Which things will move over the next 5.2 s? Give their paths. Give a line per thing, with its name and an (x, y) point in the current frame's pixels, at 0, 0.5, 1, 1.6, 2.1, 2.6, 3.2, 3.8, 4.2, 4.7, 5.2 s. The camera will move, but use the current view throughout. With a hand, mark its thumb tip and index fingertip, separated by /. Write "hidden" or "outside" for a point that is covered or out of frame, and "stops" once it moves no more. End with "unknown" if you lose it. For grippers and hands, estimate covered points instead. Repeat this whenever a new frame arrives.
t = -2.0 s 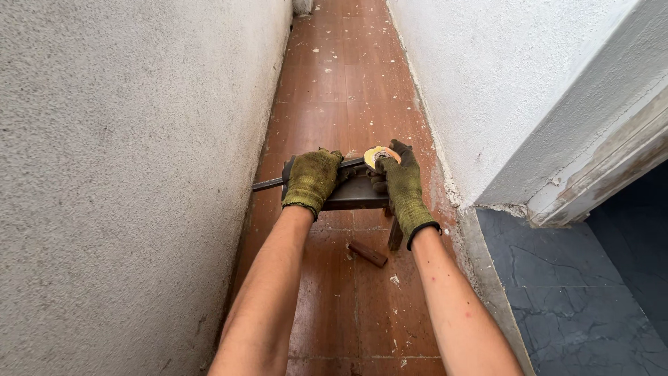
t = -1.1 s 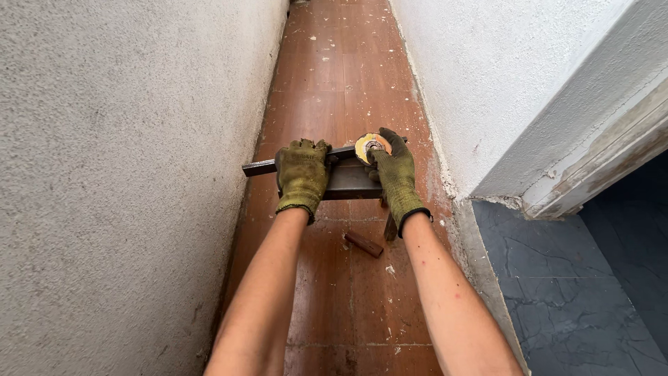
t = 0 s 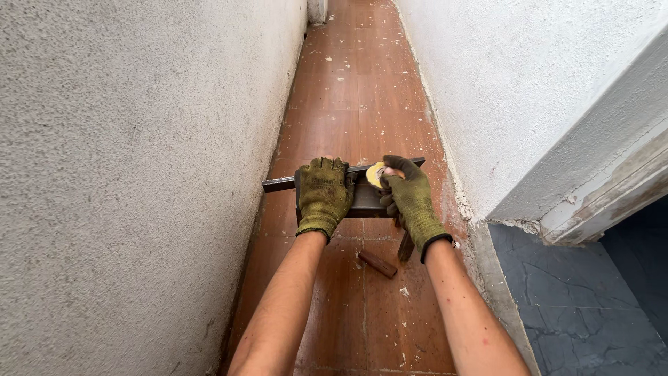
yellow sanding disc: (381, 174) (384, 171) (392, 168) (393, 174) (390, 175) (376, 174) (395, 166) (399, 170) (385, 165) (401, 166) (368, 177)
left hand: (353, 171)/(342, 168) (346, 171)/(343, 164) (339, 181)/(342, 164) (355, 193)/(343, 165) (350, 182)/(346, 164) (339, 182)/(343, 164) (334, 178)/(339, 160) (337, 179)/(340, 164) (337, 182)/(341, 162) (344, 177)/(343, 166) (346, 179)/(344, 167)
right hand: (394, 168)/(395, 155) (387, 167)/(389, 158) (396, 164)/(396, 155) (396, 170)/(395, 159) (395, 171)/(395, 160) (380, 171)/(378, 161) (400, 159)/(399, 152) (399, 167)/(399, 156) (390, 158)/(390, 158) (397, 174)/(401, 155) (380, 174)/(381, 159)

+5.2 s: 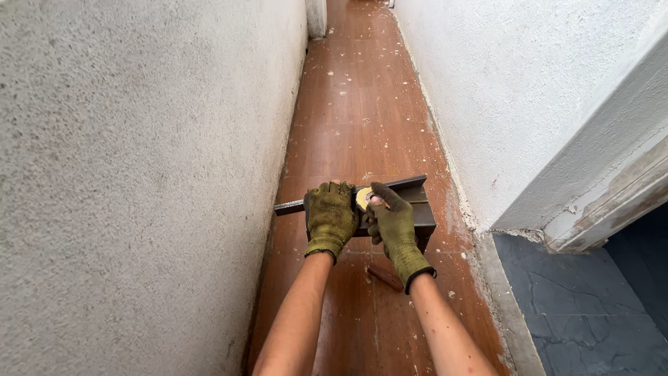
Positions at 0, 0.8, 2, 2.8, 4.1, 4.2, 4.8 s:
long dark metal bar: (351, 194) (345, 194) (353, 195) (346, 192) (346, 193) (343, 183) (342, 190)
yellow sanding disc: (368, 198) (367, 195) (382, 193) (367, 194) (365, 196) (380, 183) (369, 191)

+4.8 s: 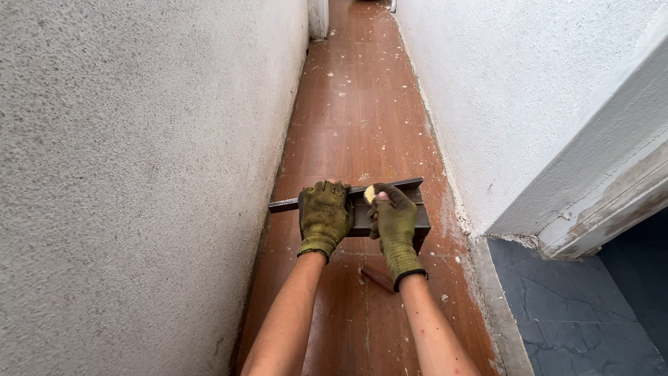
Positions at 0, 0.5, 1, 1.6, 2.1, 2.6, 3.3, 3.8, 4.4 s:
yellow sanding disc: (373, 195) (409, 188) (416, 187) (415, 189) (415, 189) (392, 192) (373, 197) (366, 206) (382, 191)
right hand: (385, 192)/(382, 186) (413, 188)/(407, 184) (422, 185)/(413, 185) (423, 187)/(416, 187) (413, 190)/(406, 190) (397, 190)/(390, 189) (373, 195)/(370, 192) (377, 198)/(370, 196) (378, 193)/(373, 190)

